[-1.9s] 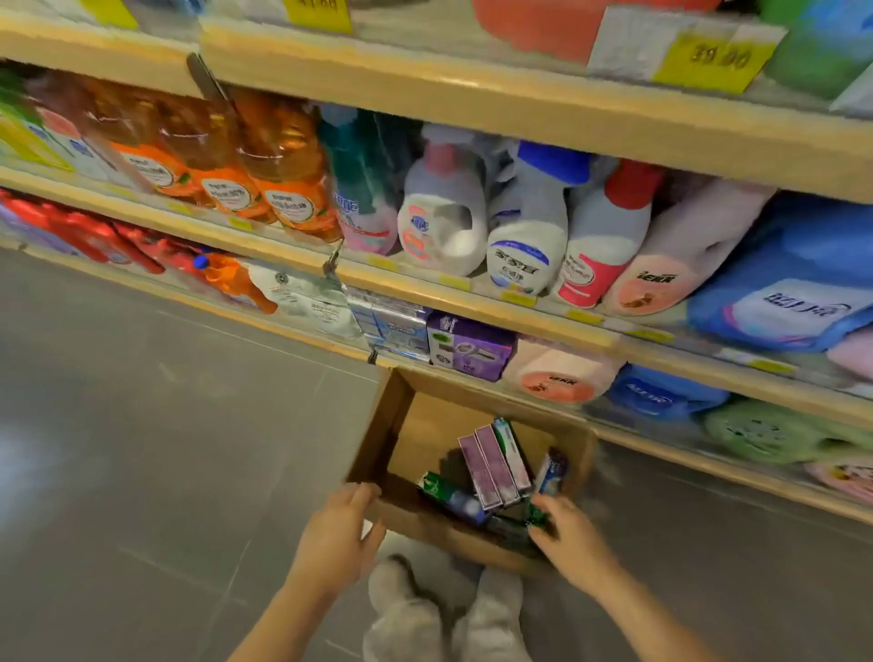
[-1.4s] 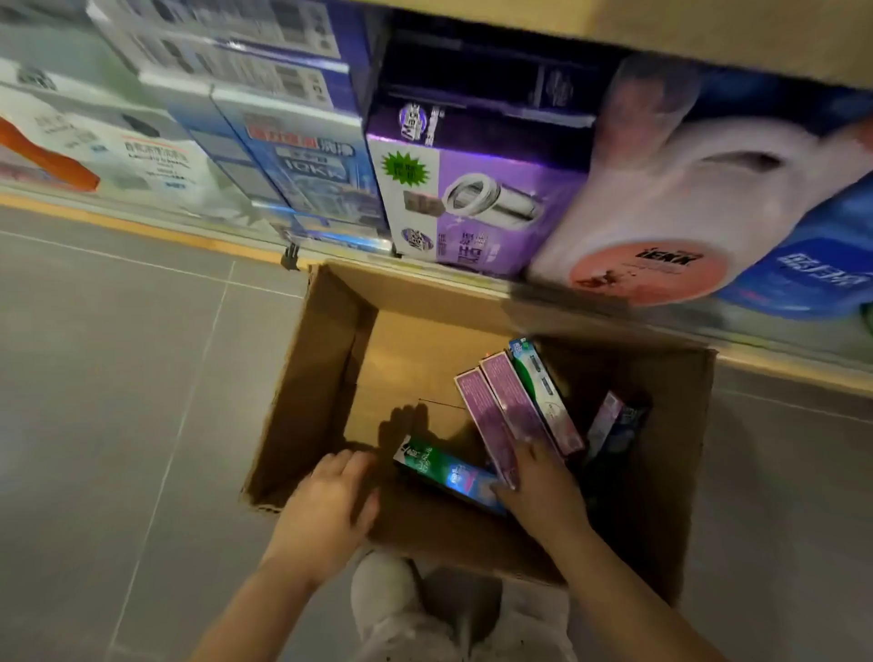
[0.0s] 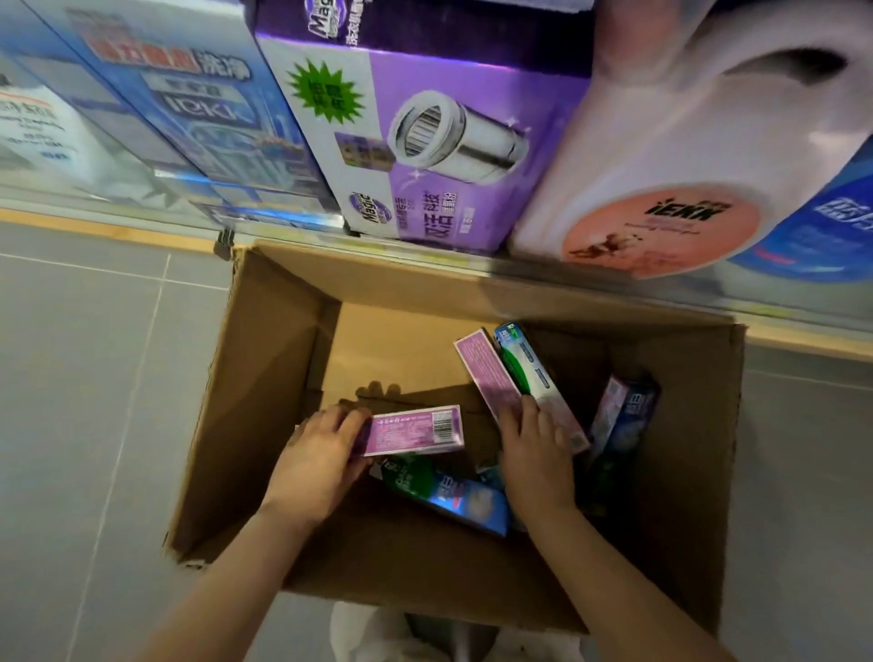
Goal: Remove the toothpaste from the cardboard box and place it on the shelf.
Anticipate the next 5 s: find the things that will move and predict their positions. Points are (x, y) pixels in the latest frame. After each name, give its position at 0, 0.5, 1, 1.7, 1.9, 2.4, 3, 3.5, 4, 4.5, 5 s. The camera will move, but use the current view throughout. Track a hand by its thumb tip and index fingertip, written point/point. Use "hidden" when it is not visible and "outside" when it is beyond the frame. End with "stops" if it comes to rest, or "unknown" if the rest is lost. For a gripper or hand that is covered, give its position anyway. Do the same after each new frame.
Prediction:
pink and silver toothpaste box: (406, 431) (377, 423) hidden hidden hidden hidden hidden hidden hidden hidden hidden
left hand: (370, 447)/(371, 397) (325, 453)/(317, 380) unknown
right hand: (510, 476)/(509, 422) (544, 492)/(544, 423) unknown

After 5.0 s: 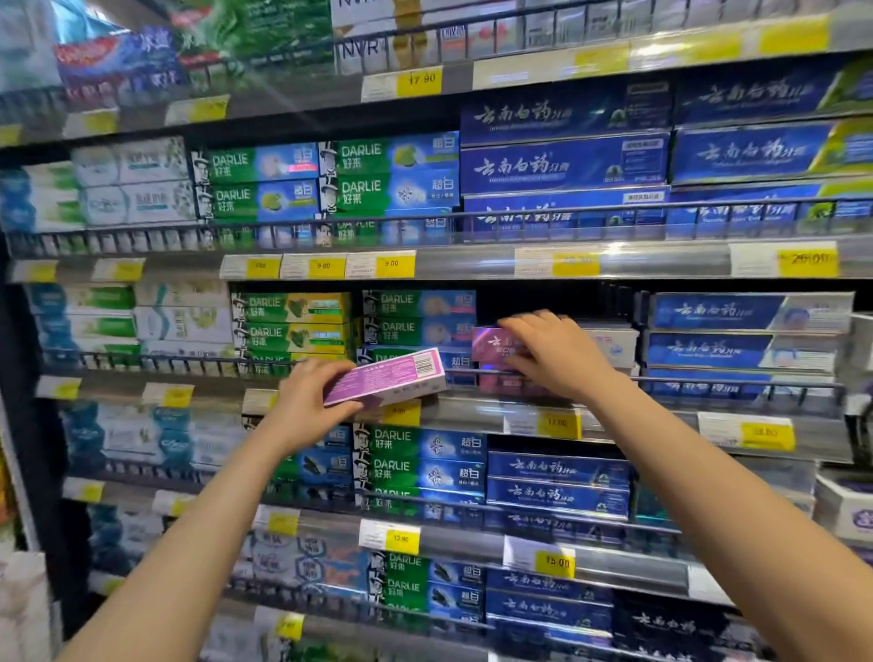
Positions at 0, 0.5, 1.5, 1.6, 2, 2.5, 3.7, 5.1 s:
pink and silver toothpaste box: (383, 379) (388, 384) (449, 394) (468, 394) (502, 392) (521, 397) (552, 310) (554, 310)
left hand: (360, 399)/(354, 359) (366, 404)/(359, 362) (425, 408)/(424, 366) (449, 409)/(445, 369) (465, 417)/(468, 374) (468, 375)/(464, 374) (495, 343)/(474, 316) (481, 346)/(466, 318)
right hand: (506, 351)/(498, 314) (512, 358)/(504, 316) (489, 415)/(480, 354) (508, 423)/(492, 378) (583, 408)/(575, 368) (578, 394)/(579, 381) (578, 323)/(560, 298) (575, 366)/(566, 330)

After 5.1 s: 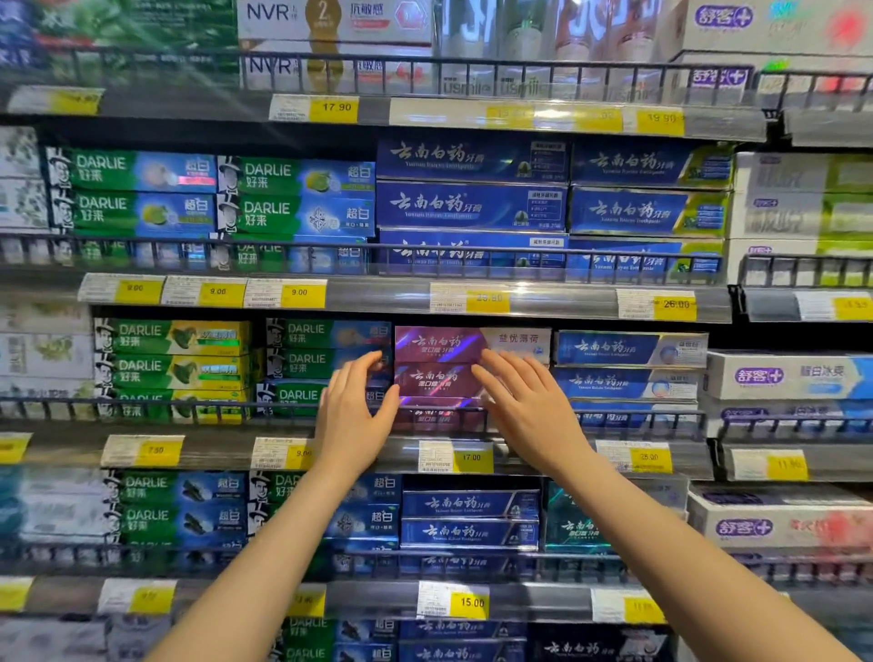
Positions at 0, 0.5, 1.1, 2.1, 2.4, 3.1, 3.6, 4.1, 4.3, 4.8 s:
left hand: (396, 381)/(380, 352) (501, 574)/(499, 538) outside unknown
right hand: (489, 400)/(480, 364) (579, 606)/(580, 566) unknown

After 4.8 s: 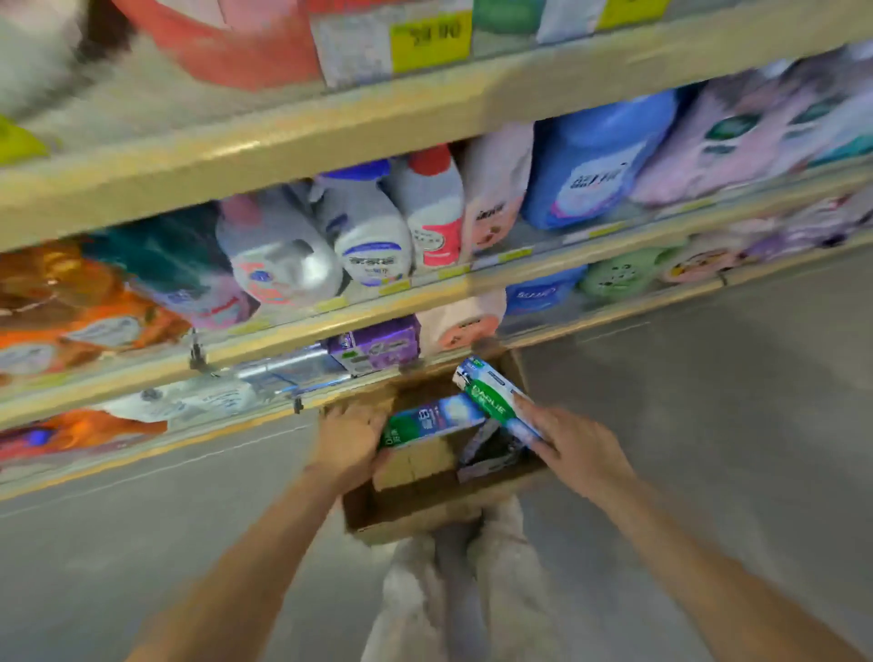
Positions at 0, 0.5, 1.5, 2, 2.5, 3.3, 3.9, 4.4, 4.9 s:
green and blue Darlie toothpaste box: (430, 420) (632, 408) hidden hidden hidden hidden hidden hidden hidden
green and blue Darlie toothpaste box: (502, 404) (831, 515) hidden hidden hidden hidden hidden hidden hidden
left hand: (380, 469)/(374, 434) (623, 439)/(623, 352) unknown
right hand: (529, 436)/(513, 391) outside unknown

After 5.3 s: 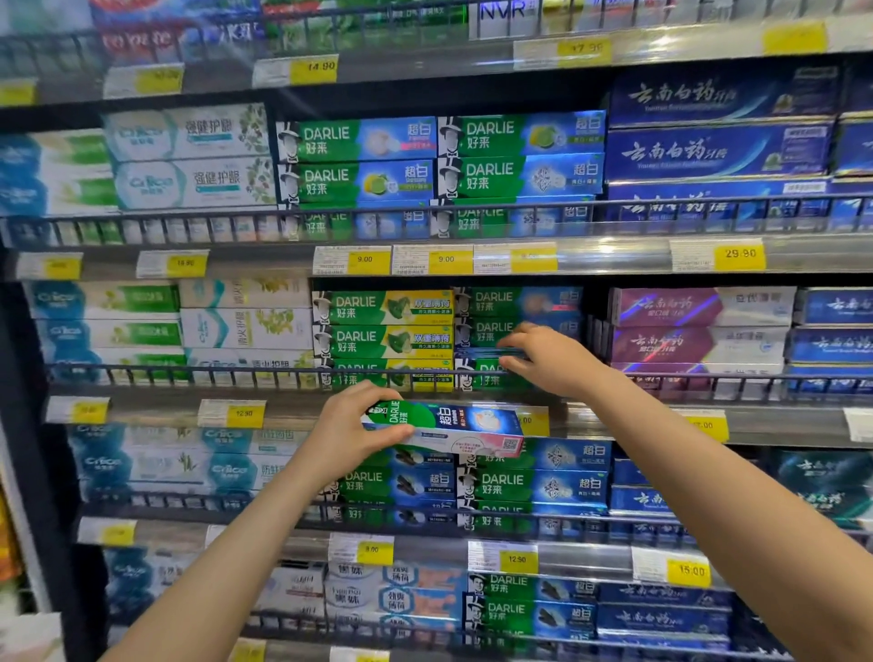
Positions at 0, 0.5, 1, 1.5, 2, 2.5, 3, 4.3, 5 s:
green and blue Darlie toothpaste box: (445, 426) (444, 426) (450, 432) (495, 437) (515, 454) (543, 344) (530, 326) (523, 338) (511, 341)
left hand: (413, 424)/(406, 394) (413, 424)/(406, 394) (419, 428)/(410, 400) (461, 449)/(450, 410) (462, 423)/(454, 442) (442, 384)/(424, 360) (435, 383)/(421, 367) (431, 390)/(419, 369) (593, 646)/(584, 605)
right hand: (499, 355)/(497, 342) (493, 359)/(488, 352) (471, 390)/(468, 363) (524, 455)/(533, 432) (536, 450)/(529, 412) (550, 382)/(531, 324) (532, 331)/(510, 295) (508, 339)/(505, 309) outside

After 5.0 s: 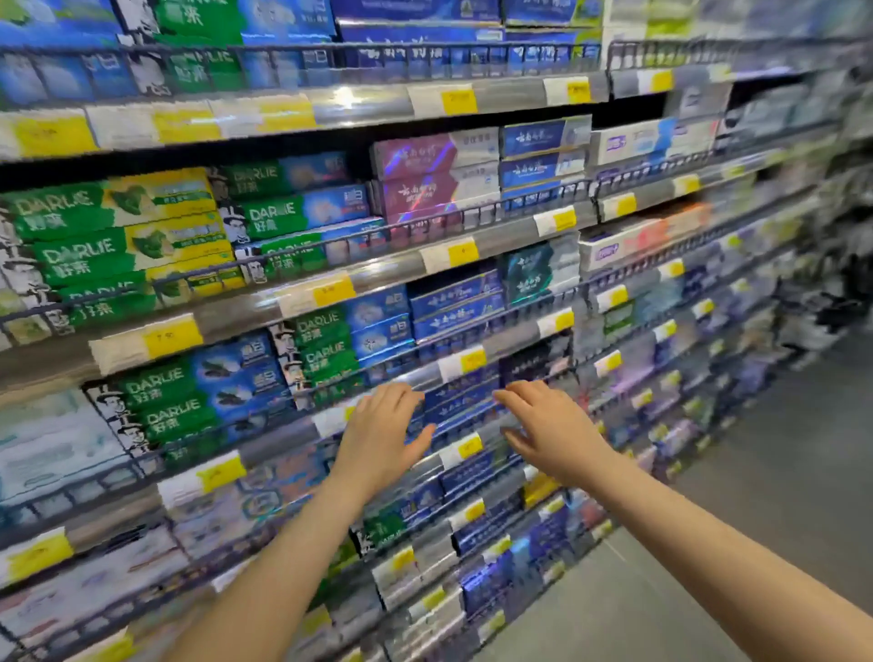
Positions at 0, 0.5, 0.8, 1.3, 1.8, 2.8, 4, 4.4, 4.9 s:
left hand: (434, 424)/(421, 407) (733, 520)/(704, 498) outside outside outside outside outside outside outside
right hand: (503, 430)/(502, 407) outside outside outside outside unknown

